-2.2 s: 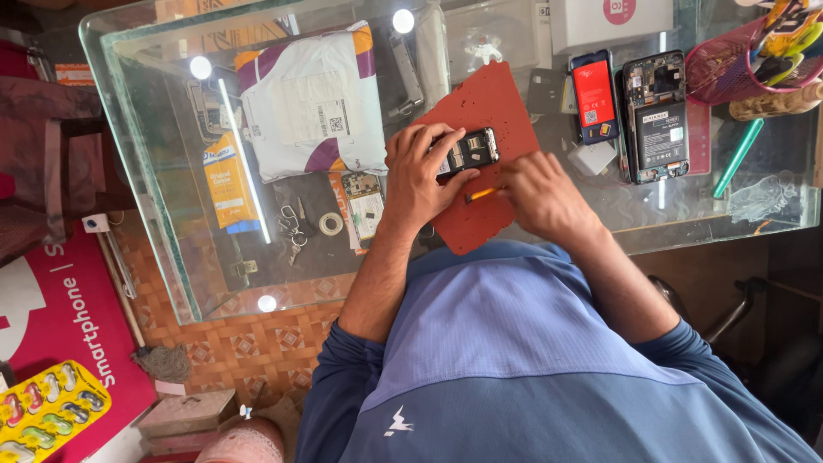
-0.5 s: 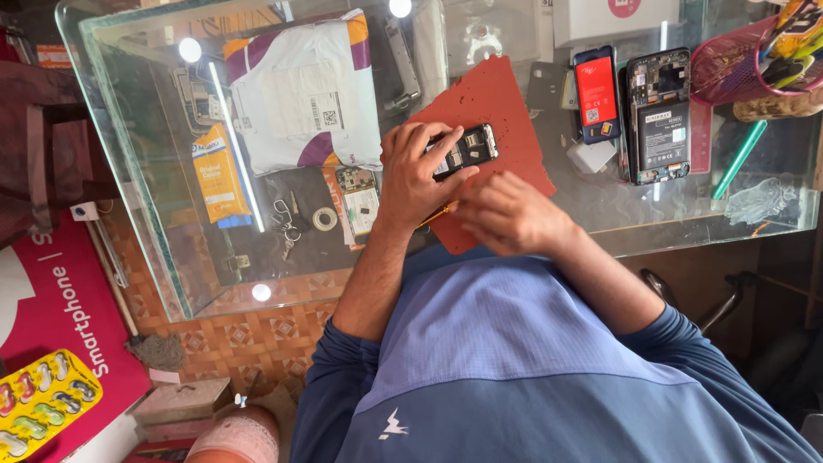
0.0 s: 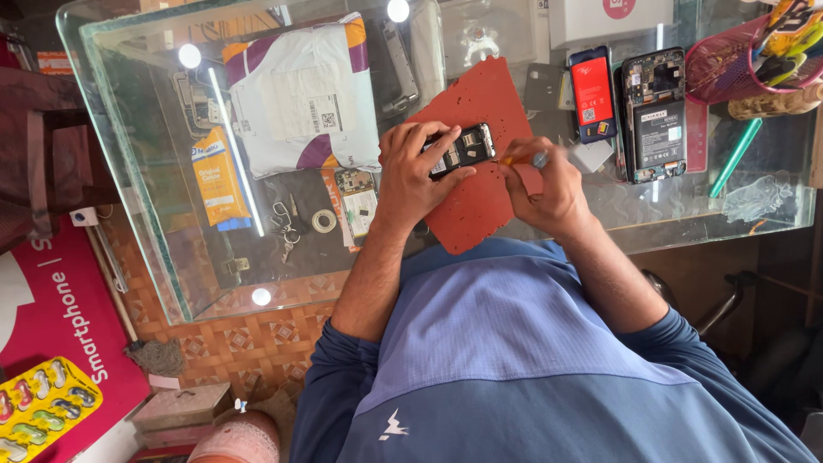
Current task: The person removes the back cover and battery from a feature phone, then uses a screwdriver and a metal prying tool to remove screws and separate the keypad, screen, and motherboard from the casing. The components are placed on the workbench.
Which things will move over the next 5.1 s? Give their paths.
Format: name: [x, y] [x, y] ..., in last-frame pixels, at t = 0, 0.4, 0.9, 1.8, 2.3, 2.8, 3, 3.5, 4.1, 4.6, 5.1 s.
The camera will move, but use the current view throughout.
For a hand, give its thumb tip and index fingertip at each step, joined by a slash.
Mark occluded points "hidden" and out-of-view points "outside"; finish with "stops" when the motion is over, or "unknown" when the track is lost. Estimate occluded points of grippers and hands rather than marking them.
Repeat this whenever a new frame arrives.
orange screwdriver: [519, 159] [520, 150] [511, 147] [510, 150] [507, 151] [517, 114] [514, 116] [501, 128] [494, 133] [501, 126] [502, 127]
right hand: [506, 169]/[518, 151] [510, 159]/[542, 140] [493, 157]/[511, 144] [490, 159]/[512, 139] [507, 152]/[522, 130] [509, 128]/[541, 94] [506, 131]/[536, 97] [487, 141]/[505, 121] [489, 140]/[501, 123] [491, 133]/[505, 110] [494, 135]/[519, 113]

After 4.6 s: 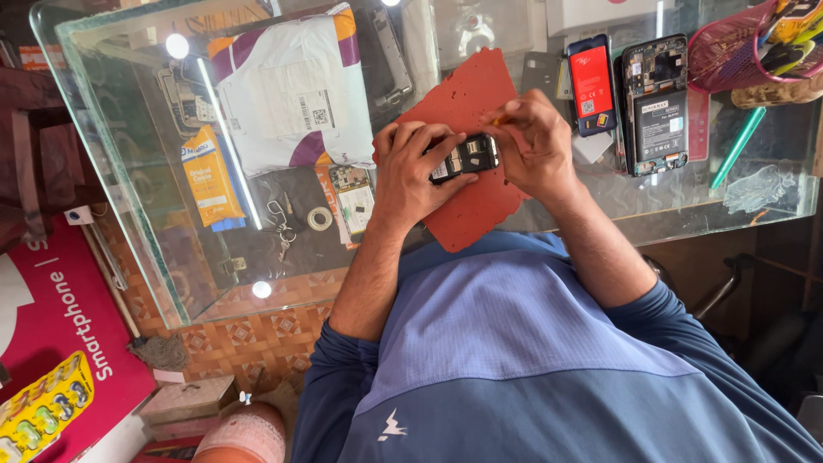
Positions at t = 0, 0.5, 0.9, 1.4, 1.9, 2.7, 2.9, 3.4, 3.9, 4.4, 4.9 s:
black feature phone: [463, 157] [460, 158] [460, 157] [463, 155] [474, 157] [451, 137] [449, 139] [449, 136] [459, 183] [451, 190] [451, 190]
orange screwdriver: [500, 122] [501, 123] [469, 201] [454, 217] [460, 232] [530, 164] [544, 150] [554, 92] [547, 92] stops
left hand: [477, 180]/[461, 137] [476, 180]/[463, 137] [468, 175]/[461, 138] [470, 183]/[465, 136] [473, 175]/[467, 140] [491, 177]/[474, 115] [490, 182]/[470, 124] [468, 162]/[466, 116] [473, 211]/[488, 184] [402, 148]/[395, 136] [422, 137]/[416, 138]
right hand: [489, 129]/[504, 106] [493, 131]/[519, 109] [495, 153]/[480, 126] [491, 207]/[467, 188] [490, 225]/[480, 210] [561, 157]/[562, 152] [575, 145]/[575, 141] [570, 119]/[579, 119] [517, 158]/[518, 146] [463, 160]/[467, 152] [458, 149]/[469, 141]

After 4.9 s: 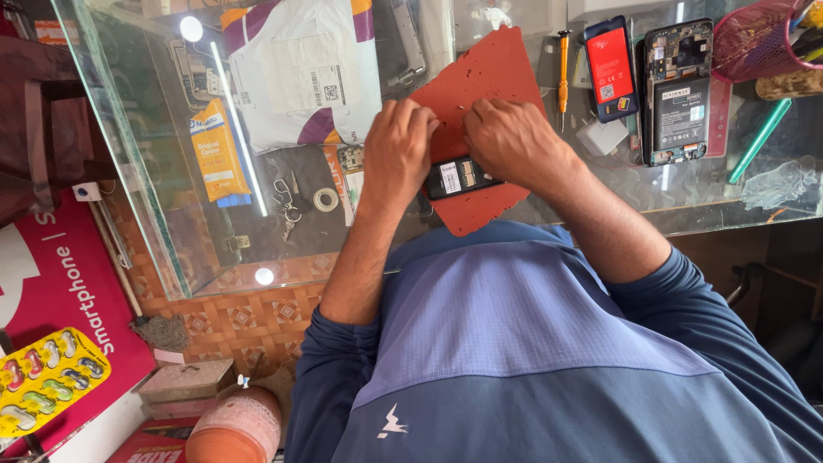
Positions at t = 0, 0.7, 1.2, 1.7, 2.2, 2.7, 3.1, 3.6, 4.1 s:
black feature phone: [460, 176] [470, 172] [467, 168] [467, 161] [466, 157] stops
orange screwdriver: [563, 77] [539, 71] [538, 126] [553, 143] [549, 158] [553, 145] [516, 134] [507, 137] [505, 140]
left hand: [433, 120]/[426, 121] [475, 204]/[458, 154] [469, 191]/[458, 153] [470, 181]/[455, 153] [470, 175]/[456, 155] stops
right hand: [469, 135]/[481, 127] [541, 91]/[553, 70] [526, 133]/[557, 100] [539, 150]/[580, 109] [536, 156]/[571, 148] [539, 143]/[583, 131] [512, 146]/[518, 137] [503, 148]/[509, 140] [512, 135]/[506, 121]

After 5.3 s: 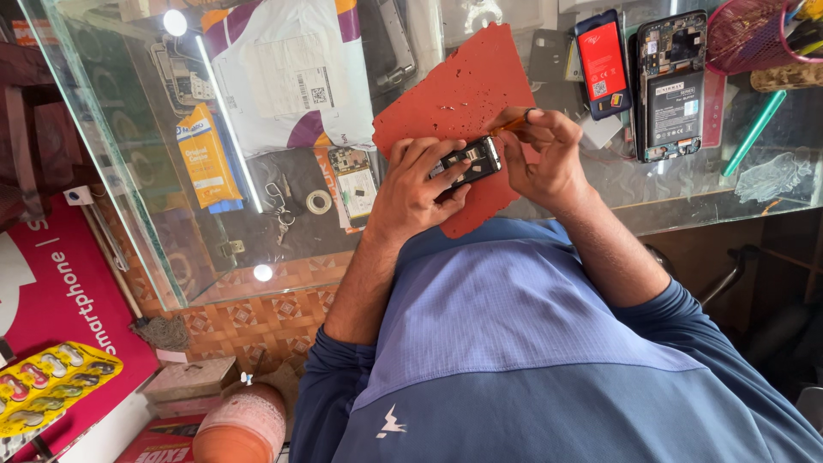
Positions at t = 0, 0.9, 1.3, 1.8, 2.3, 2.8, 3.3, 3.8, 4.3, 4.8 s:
black feature phone: [464, 165] [461, 165] [466, 162] [470, 148] [463, 145] [436, 154] [446, 159] [452, 157] [456, 156] [456, 149]
orange screwdriver: [512, 123] [503, 123] [536, 99] [492, 145] [467, 153] [491, 108] [494, 124] [500, 138] [488, 136] [518, 132]
left hand: [464, 189]/[466, 163] [464, 190]/[465, 164] [465, 187]/[459, 139] [456, 166]/[463, 138] [452, 163]/[456, 144] [440, 159]/[424, 126] [442, 159]/[427, 140] [459, 168]/[439, 151] [459, 166]/[442, 150] [447, 147]/[425, 104]
right hand: [505, 134]/[532, 118] [489, 140]/[519, 109] [520, 121]/[557, 71] [491, 150]/[491, 139] [491, 148]/[482, 135] [491, 116]/[497, 105] [477, 139]/[485, 127] [477, 152]/[488, 142] [480, 148]/[485, 133] [503, 150]/[526, 121]

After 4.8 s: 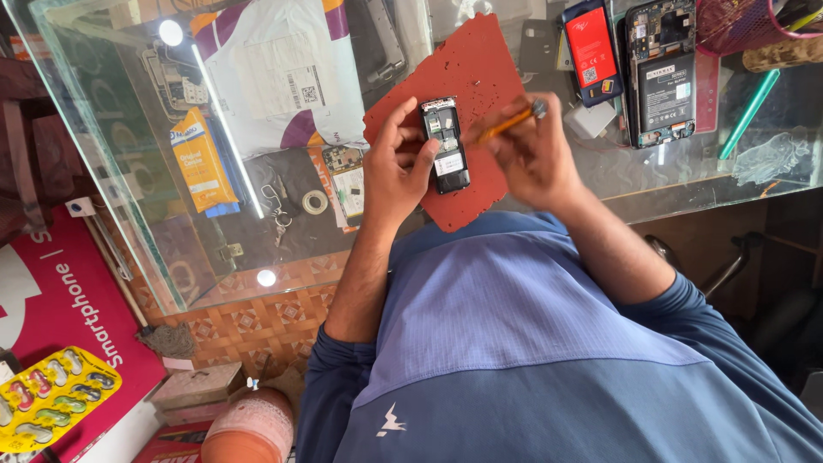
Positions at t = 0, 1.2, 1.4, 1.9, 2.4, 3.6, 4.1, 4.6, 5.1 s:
orange screwdriver: [507, 123] [446, 197] [465, 199] [447, 186] [556, 86] [548, 90] stops
thin metal prying tool: hidden hidden hidden hidden hidden hidden [608, 56] [607, 71] [617, 100]
left hand: [435, 142]/[411, 100] [433, 144]/[411, 108] [432, 142]/[411, 107] [432, 142]/[411, 106] [418, 146]/[396, 96] [458, 156]/[420, 102] stops
right hand: [491, 142]/[512, 112] [444, 210]/[455, 197] [450, 197]/[455, 191] [449, 201]/[452, 186] [560, 105]/[565, 68] [626, 112]/[630, 116] [594, 106]/[610, 101] [601, 115]/[620, 123] [592, 130]/[582, 136]

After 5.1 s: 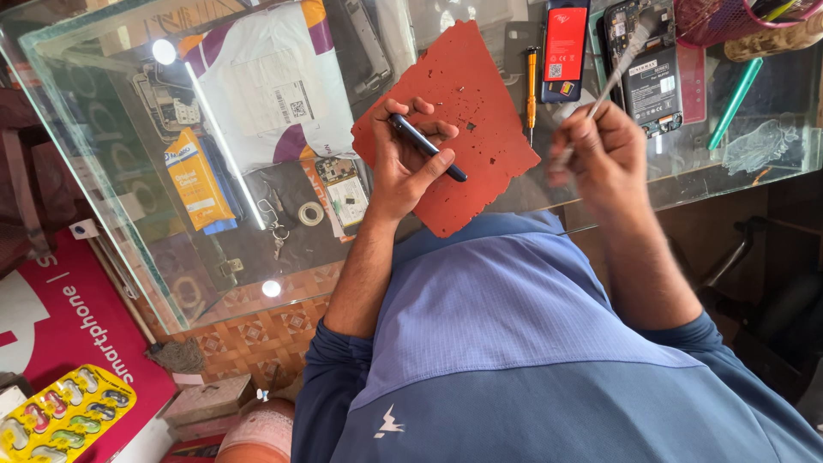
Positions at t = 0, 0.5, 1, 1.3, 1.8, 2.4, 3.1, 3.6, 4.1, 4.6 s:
black feature phone: [427, 147] [425, 145] [425, 150] [426, 148] [422, 146] [429, 154] [427, 148] [439, 155] [442, 163] [448, 162]
thin metal prying tool: [602, 95] [555, 163] [553, 176] [551, 185] [508, 179] [548, 151] [524, 190] [544, 134] [573, 177] [537, 223]
left hand: [449, 155]/[408, 107] [447, 151]/[403, 114] [450, 159]/[405, 120] [451, 160]/[405, 120] [448, 154]/[402, 119] [451, 157]/[409, 116] [469, 166]/[417, 122] [468, 162]/[427, 124] [469, 169]/[439, 131] [475, 168]/[446, 140]
right hand: [579, 127]/[569, 133] [493, 171]/[505, 163] [488, 174]/[500, 173] [484, 177]/[497, 174] [471, 164]/[485, 166] [478, 169]/[496, 167] [453, 164]/[477, 166] [468, 153]/[482, 149] [485, 173]/[504, 169] [476, 173]/[487, 177]

